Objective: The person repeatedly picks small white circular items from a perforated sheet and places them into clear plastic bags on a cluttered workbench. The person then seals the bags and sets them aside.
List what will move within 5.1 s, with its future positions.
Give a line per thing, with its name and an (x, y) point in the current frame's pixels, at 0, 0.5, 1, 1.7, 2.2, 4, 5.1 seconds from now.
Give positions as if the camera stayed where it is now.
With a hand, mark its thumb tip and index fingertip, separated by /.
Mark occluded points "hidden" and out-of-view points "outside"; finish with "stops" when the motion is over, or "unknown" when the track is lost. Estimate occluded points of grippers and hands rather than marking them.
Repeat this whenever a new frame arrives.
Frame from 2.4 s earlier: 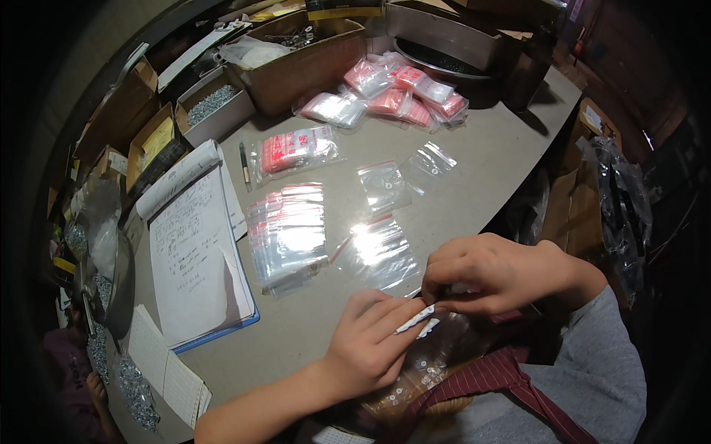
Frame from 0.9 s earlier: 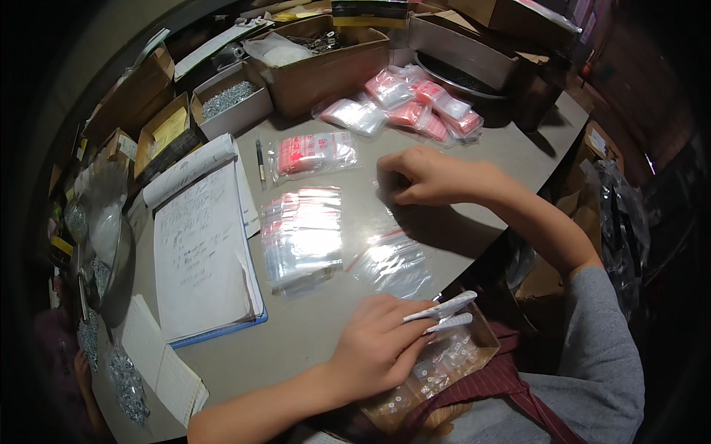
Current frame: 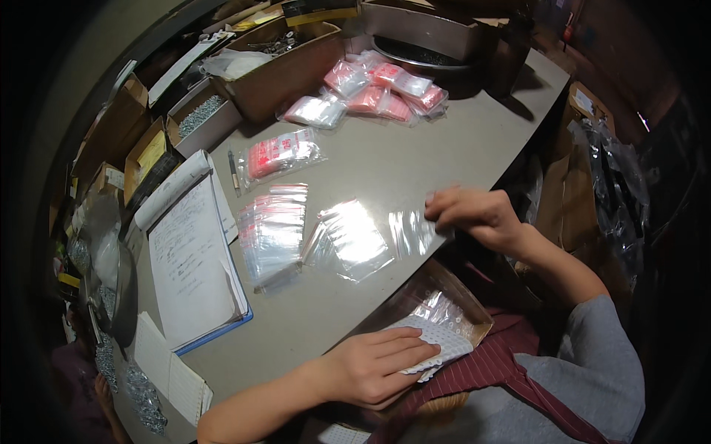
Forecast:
folded white sticker sheet: (433, 337) (437, 348) (442, 337) (442, 316) (441, 316) (407, 291) (419, 270)
folded white sticker sheet: (431, 370) (433, 364) (435, 353) (439, 337) (435, 337) (418, 312) (418, 309)
small clear zip bag: (358, 236) (358, 236) (352, 254) (369, 213) (368, 198) (390, 196) (390, 196)
left hand: (410, 378)/(416, 366) (406, 375)/(418, 360) (410, 367)/(425, 351) (412, 352)/(425, 335) (410, 349)/(423, 334) (397, 325)/(410, 305) (387, 310)/(394, 295)
right hand: (465, 229)/(441, 226) (427, 258)/(410, 255) (357, 219)/(367, 204) (352, 177)/(362, 177) (369, 199)/(384, 174) (429, 291)/(425, 273) (441, 280)/(437, 238)

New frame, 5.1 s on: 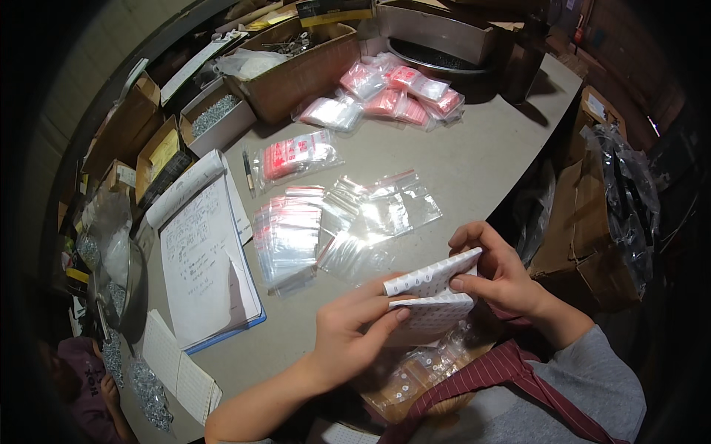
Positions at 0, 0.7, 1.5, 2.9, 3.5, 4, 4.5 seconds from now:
folded white sticker sheet: (433, 275) (402, 287) (425, 277) (428, 278) (398, 280) (429, 284) (445, 306)
folded white sticker sheet: (431, 314) (416, 318) (419, 321) (424, 312) (418, 317) (427, 311) (442, 321)
small clear zip bag: (351, 255) (351, 255) (351, 255) (351, 255) (351, 255) (351, 255) (337, 265)
left hand: (400, 315)/(407, 300) (401, 311)/(407, 298) (394, 302)/(397, 292) (405, 304)/(404, 293) (405, 300)/(400, 298) (409, 310)/(407, 303) (418, 335)/(426, 323)
right hand: (454, 286)/(451, 243) (427, 288)/(420, 273) (435, 202)/(436, 193) (385, 212)/(380, 200) (424, 282)/(409, 266) (351, 200)/(358, 192) (363, 248)/(355, 237)

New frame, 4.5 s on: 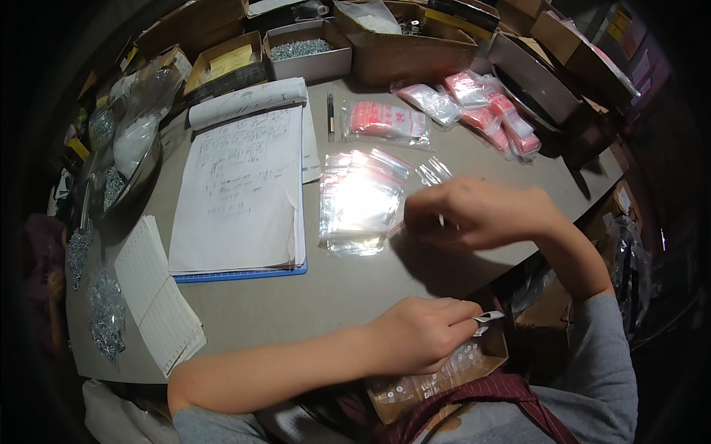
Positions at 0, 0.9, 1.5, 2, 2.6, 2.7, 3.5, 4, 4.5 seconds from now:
folded white sticker sheet: (489, 316) (485, 282) (462, 273) (491, 294) (491, 294) (491, 294) (483, 260) (462, 273) (465, 265)
folded white sticker sheet: (481, 330) (458, 330) (464, 336) (474, 333) (476, 334) (477, 333) (470, 304) (461, 324) (458, 324)
small clear zip bag: (498, 206) (498, 206) (498, 206) (482, 204) stops
small clear zip bag: (413, 242) (443, 236) stops
left hand: (453, 337)/(466, 327) (460, 300)/(445, 300) (456, 300)/(450, 308) (462, 308)/(460, 307) (463, 310)/(459, 306) (465, 310)/(461, 306) (446, 277)/(451, 272) (454, 296)/(450, 293) (454, 288)/(449, 285)
right hand: (432, 236)/(427, 222) (489, 296)/(486, 269) (482, 306)/(476, 286) (497, 207)/(501, 202) (473, 214)/(469, 198) (474, 210)/(470, 195) (516, 301)/(527, 271) (506, 293)/(508, 282) (509, 298)/(509, 283)

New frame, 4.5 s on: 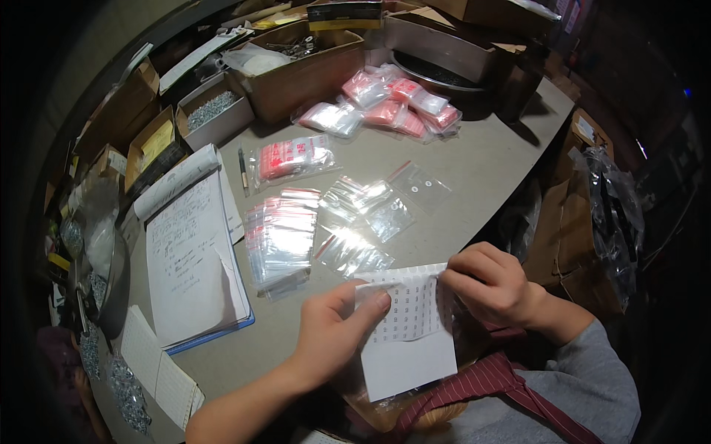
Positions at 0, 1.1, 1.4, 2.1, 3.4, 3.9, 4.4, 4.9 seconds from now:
folded white sticker sheet: (398, 272) (445, 327) (448, 332) (453, 369) (447, 321) (416, 276) (423, 281) (425, 283)
folded white sticker sheet: (408, 330) (446, 341) (449, 347) (447, 385) (449, 339) (422, 321) (421, 324) (420, 327)
small clear zip bag: (354, 252) (354, 252) (354, 252) (370, 267) hidden hidden hidden hidden
small clear zip bag: hidden hidden hidden hidden (354, 263) (366, 232) (370, 222) (377, 218)
left hand: (388, 299)/(390, 295) (415, 357)/(418, 346) (416, 363)/(421, 349) (411, 395)/(428, 380) (417, 354)/(426, 340) (395, 312)/(399, 303) (404, 314)/(401, 311) (400, 311)/(401, 304)
right hand: (461, 287)/(451, 275) (358, 202)/(359, 189) (350, 212)/(348, 199) (414, 302)/(372, 271) (358, 290)/(299, 235) (403, 217)/(380, 195) (381, 216)/(383, 201) (378, 214)/(386, 209)

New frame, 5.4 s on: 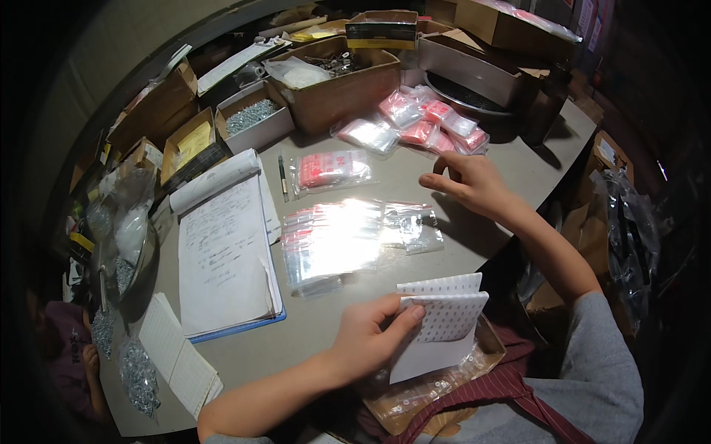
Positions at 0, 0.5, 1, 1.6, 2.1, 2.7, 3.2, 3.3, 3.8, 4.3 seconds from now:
folded white sticker sheet: (441, 285) (412, 287) (411, 283) (412, 284) (401, 296) (368, 380) (417, 298) (418, 297) (436, 298) (434, 293)
folded white sticker sheet: (440, 327) (425, 328) (423, 329) (427, 333) (429, 342) (428, 338) (434, 333) (435, 333) (439, 328) (437, 314)
small clear zip bag: (398, 225) (398, 225) (398, 225) (398, 225) (398, 225) (398, 225) (398, 225) (398, 225) (406, 229) (414, 225)
left hand: (418, 312)/(418, 314) (409, 308)/(415, 304) (411, 308)/(412, 304) (414, 309)/(413, 306) (410, 315)/(405, 309) (406, 301)/(404, 299) (424, 321)/(419, 310) (425, 321)/(419, 310) (420, 324)/(424, 309) (409, 327)/(420, 310)
right hand: (425, 182)/(443, 180) (453, 320)/(451, 292) (450, 313)/(451, 291) (452, 312)/(458, 297) (462, 304)/(463, 287) (478, 290)/(472, 284) (431, 228)/(433, 218) (434, 226)/(441, 214) (427, 227)/(426, 217) (453, 299)/(444, 270)

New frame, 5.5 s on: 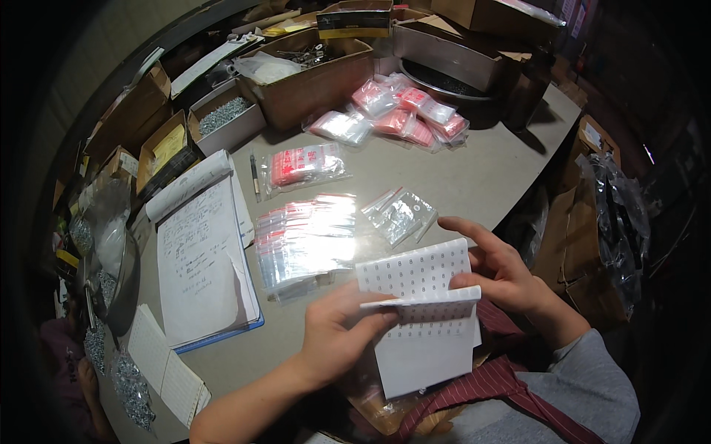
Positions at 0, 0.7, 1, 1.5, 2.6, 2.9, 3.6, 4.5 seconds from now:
folded white sticker sheet: (414, 270) (420, 293) (419, 296) (412, 299) (410, 296) (409, 287) (434, 315) (456, 362)
folded white sticker sheet: (425, 336) (430, 349) (429, 342) (429, 339) (422, 339) (421, 336) (441, 335) (455, 383)
small clear zip bag: (409, 213) (409, 213) (409, 213) (409, 213) (409, 213) (409, 213) hidden (409, 238)
small clear zip bag: (392, 218) (392, 218) (392, 218) (392, 218) (392, 218) (392, 218) (376, 232) (393, 250)
left hand: (387, 318)/(392, 300) (398, 333)/(406, 310) (391, 328)/(404, 310) (393, 329)/(407, 310) (394, 322)/(402, 305) (395, 315)/(400, 297) (396, 342)/(420, 326) (412, 383)/(441, 372)
right hand: (456, 292)/(441, 223) (466, 290)/(443, 270) (468, 295)/(441, 273) (436, 303)/(432, 291) (456, 287)/(455, 281) (464, 266)/(459, 258) (392, 237)/(401, 214) (445, 228)/(396, 212)

